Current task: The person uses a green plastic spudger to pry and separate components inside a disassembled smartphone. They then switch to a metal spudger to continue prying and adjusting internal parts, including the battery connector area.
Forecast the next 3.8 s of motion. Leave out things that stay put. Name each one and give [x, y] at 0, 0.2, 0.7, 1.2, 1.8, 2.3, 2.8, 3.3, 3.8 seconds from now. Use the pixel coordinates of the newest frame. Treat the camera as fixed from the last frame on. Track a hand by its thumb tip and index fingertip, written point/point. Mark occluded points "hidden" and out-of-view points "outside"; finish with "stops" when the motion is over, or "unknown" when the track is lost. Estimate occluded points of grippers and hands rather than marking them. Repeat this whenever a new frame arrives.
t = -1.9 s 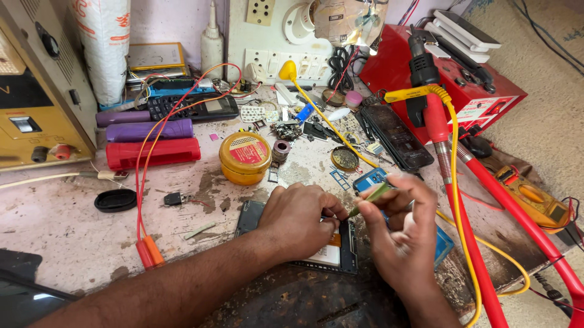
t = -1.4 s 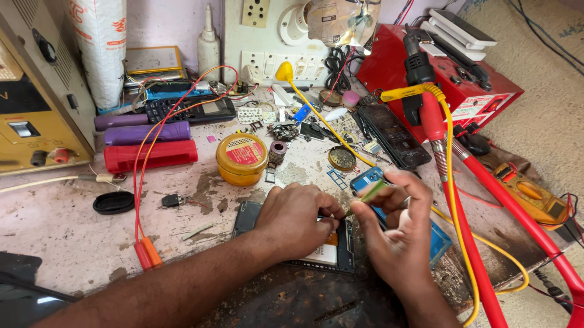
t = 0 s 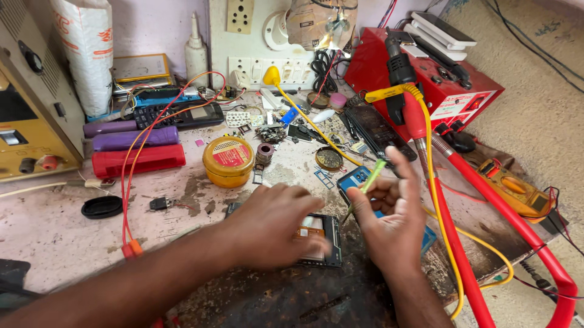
opened black smartphone: [287, 237] [285, 235] [280, 235] [273, 238] stops
green screwdriver-like spudger: [365, 189] [341, 191] [313, 217] stops
flat metal spudger: hidden hidden hidden hidden [367, 229] [364, 228] [364, 228] [356, 217] hidden
black motherboard cover with camera cutouts: [235, 214] [232, 212] [235, 200] [229, 206] stops
small black bottom speaker cover: [333, 241] [330, 239] [319, 255] [314, 259] stops
left hand: [321, 250]/[319, 203] [313, 279]/[312, 206] [287, 278]/[311, 207] [289, 295]/[315, 214] [288, 288]/[316, 222] [291, 289]/[315, 225] stops
right hand: [351, 191]/[393, 149] [333, 207]/[340, 176] [363, 244]/[374, 236] [373, 232]/[378, 230] [385, 263]/[386, 246] [387, 261]/[389, 241] [391, 260]/[395, 249] [369, 221]/[367, 211] [356, 231]/[367, 230]

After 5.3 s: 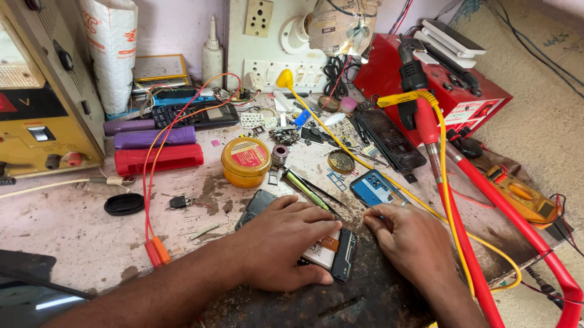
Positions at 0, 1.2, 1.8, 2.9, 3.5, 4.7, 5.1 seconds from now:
opened black smartphone: [300, 237] [302, 236] [308, 244] [295, 241] [296, 238] [318, 228] [306, 237]
flat metal spudger: [376, 216] [387, 205] [380, 195] [409, 290] [407, 257] [425, 262] [400, 210]
black motherboard cover with camera cutouts: [256, 206] hidden hidden [244, 225] [239, 236] [307, 175] [322, 187]
small black bottom speaker cover: [345, 255] [346, 252] [343, 272] [343, 242] [346, 231] [334, 286] [289, 290]
left hand: [325, 285]/[338, 225] [320, 277]/[324, 212] [298, 271]/[326, 229] [331, 282]/[323, 223] [334, 272]/[323, 205] [328, 203]/[324, 179] [323, 203]/[314, 179]
right hand: [369, 223]/[372, 216] [374, 202]/[377, 197] [376, 210]/[378, 167] [378, 275]/[376, 273] [380, 231]/[362, 224] [403, 234]/[397, 217] [383, 201]/[372, 193]

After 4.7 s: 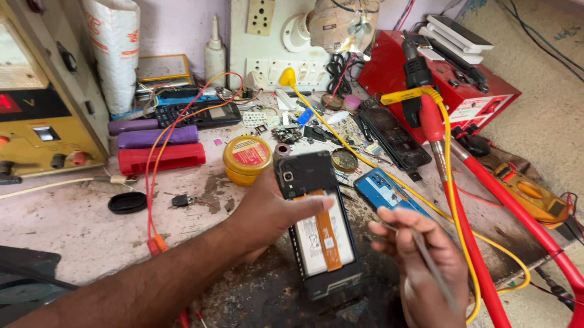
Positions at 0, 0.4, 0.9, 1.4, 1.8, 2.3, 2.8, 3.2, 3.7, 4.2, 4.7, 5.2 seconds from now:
opened black smartphone: [318, 228] [307, 237] [302, 236] [313, 240] [311, 243] [315, 244] [324, 243] [318, 248] [311, 252] [311, 248] [316, 257] [322, 256]
flat metal spudger: [429, 261] [403, 208] [385, 225] [400, 225] [373, 232] [383, 248] [376, 230] [363, 271] [357, 278] [337, 230] [349, 205] [344, 205]
black motherboard cover with camera cutouts: [306, 174] [323, 186] [319, 185] [322, 187] [318, 189] [317, 191] [317, 192] [314, 197] [320, 200] [319, 195] [324, 204] [326, 203]
small black bottom speaker cover: [334, 286] [290, 290] [285, 289] [305, 300] [303, 299] [312, 303] [332, 303] [322, 303] [304, 307] [304, 304] [306, 311] [317, 312]
left hand: [327, 202]/[323, 178] [323, 202]/[315, 178] [339, 226]/[312, 173] [335, 225]/[318, 171] [315, 217]/[306, 163] [314, 216]/[305, 168] [322, 223]/[306, 176] [316, 221]/[307, 180] [314, 219]/[316, 183] [314, 215]/[315, 177] [319, 224]/[323, 183] [320, 223]/[326, 178]
right hand: [405, 233]/[399, 216] [385, 199]/[373, 192] [370, 223]/[371, 217] [361, 221]/[366, 213] [360, 231]/[353, 216] [360, 237]/[354, 225] [356, 228]/[352, 219] [349, 252]/[331, 231] [352, 272]/[334, 234] [356, 255]/[339, 236] [345, 231]/[335, 196] [336, 231]/[328, 183]

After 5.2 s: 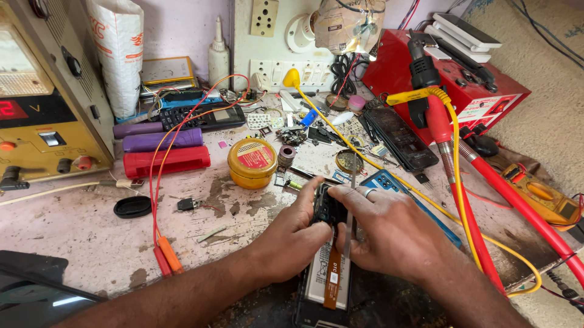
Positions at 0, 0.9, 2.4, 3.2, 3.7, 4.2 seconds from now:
opened black smartphone: [328, 260] [326, 254] [337, 248] [332, 249] [319, 227] [342, 252]
flat metal spudger: [350, 208] [365, 223] [397, 203] [360, 225] [325, 189] [381, 210]
black motherboard cover with camera cutouts: [331, 205] [337, 197] [319, 189] [315, 189] [320, 188] [332, 192]
left hand: [326, 226]/[331, 180] [332, 209]/[343, 179] [336, 202]/[335, 188] [330, 200]/[332, 193] [339, 206]/[337, 189] [339, 205]/[335, 178]
right hand: [342, 234]/[333, 185] [344, 231]/[345, 183] [374, 196]/[364, 176] [334, 209]/[334, 187] [319, 240]/[327, 200] [346, 224]/[346, 200]

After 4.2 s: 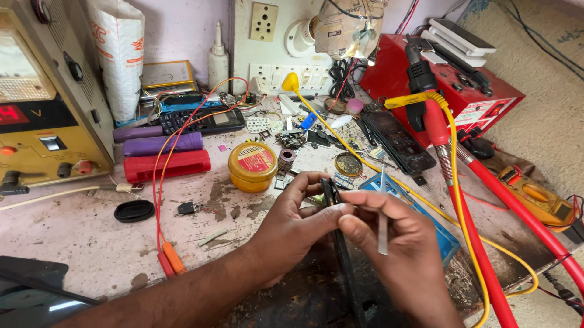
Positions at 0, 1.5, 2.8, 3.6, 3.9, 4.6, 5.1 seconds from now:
opened black smartphone: [344, 253] [322, 243] [313, 256] [307, 291] [310, 260] [318, 257] [320, 256]
flat metal spudger: [382, 211] [411, 171] [382, 244] [394, 245] [431, 222] [421, 247] [408, 254]
black motherboard cover with camera cutouts: [334, 194] [390, 196] stops
small black bottom speaker cover: hidden [322, 301] [353, 297] [381, 272] [357, 216] [351, 203] [350, 200]
left hand: [341, 207]/[337, 180] [324, 199]/[322, 183] [299, 231]/[292, 208] [341, 285]/[353, 279] [334, 239]/[346, 216] [344, 229]/[353, 202] [342, 226]/[352, 203]
right hand: [347, 225]/[348, 202] [399, 180]/[390, 168] [347, 261]/[354, 228] [369, 322]/[353, 233] [397, 235]/[408, 188] [392, 233]/[399, 216] [378, 237]/[387, 229]

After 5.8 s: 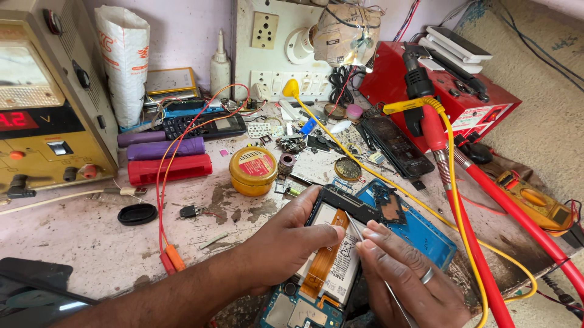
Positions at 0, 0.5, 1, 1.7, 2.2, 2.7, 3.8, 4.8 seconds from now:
opened black smartphone: [323, 261] [324, 257] [326, 255] [342, 250] [333, 224] [338, 225] [342, 246] [301, 257]
flat metal spudger: [379, 273] [404, 266] [382, 259] [398, 253] [378, 261] [403, 259] [399, 212] [410, 236]
small black bottom speaker cover: [350, 203] [356, 199] [351, 195] [336, 187] [323, 189] [325, 191] [326, 178] hidden
left hand: [342, 232]/[351, 204] [347, 238]/[361, 187] [342, 232]/[360, 177] [350, 223]/[331, 161] [352, 231]/[322, 172] [355, 233]/[331, 172] [343, 235]/[331, 160] [331, 233]/[340, 219]
right hand: [360, 251]/[367, 243] [382, 243]/[389, 236] [364, 240]/[373, 232] [368, 226]/[377, 214] [350, 232]/[364, 227] [358, 227]/[365, 215] [344, 187]/[341, 168] [366, 255]/[365, 205]

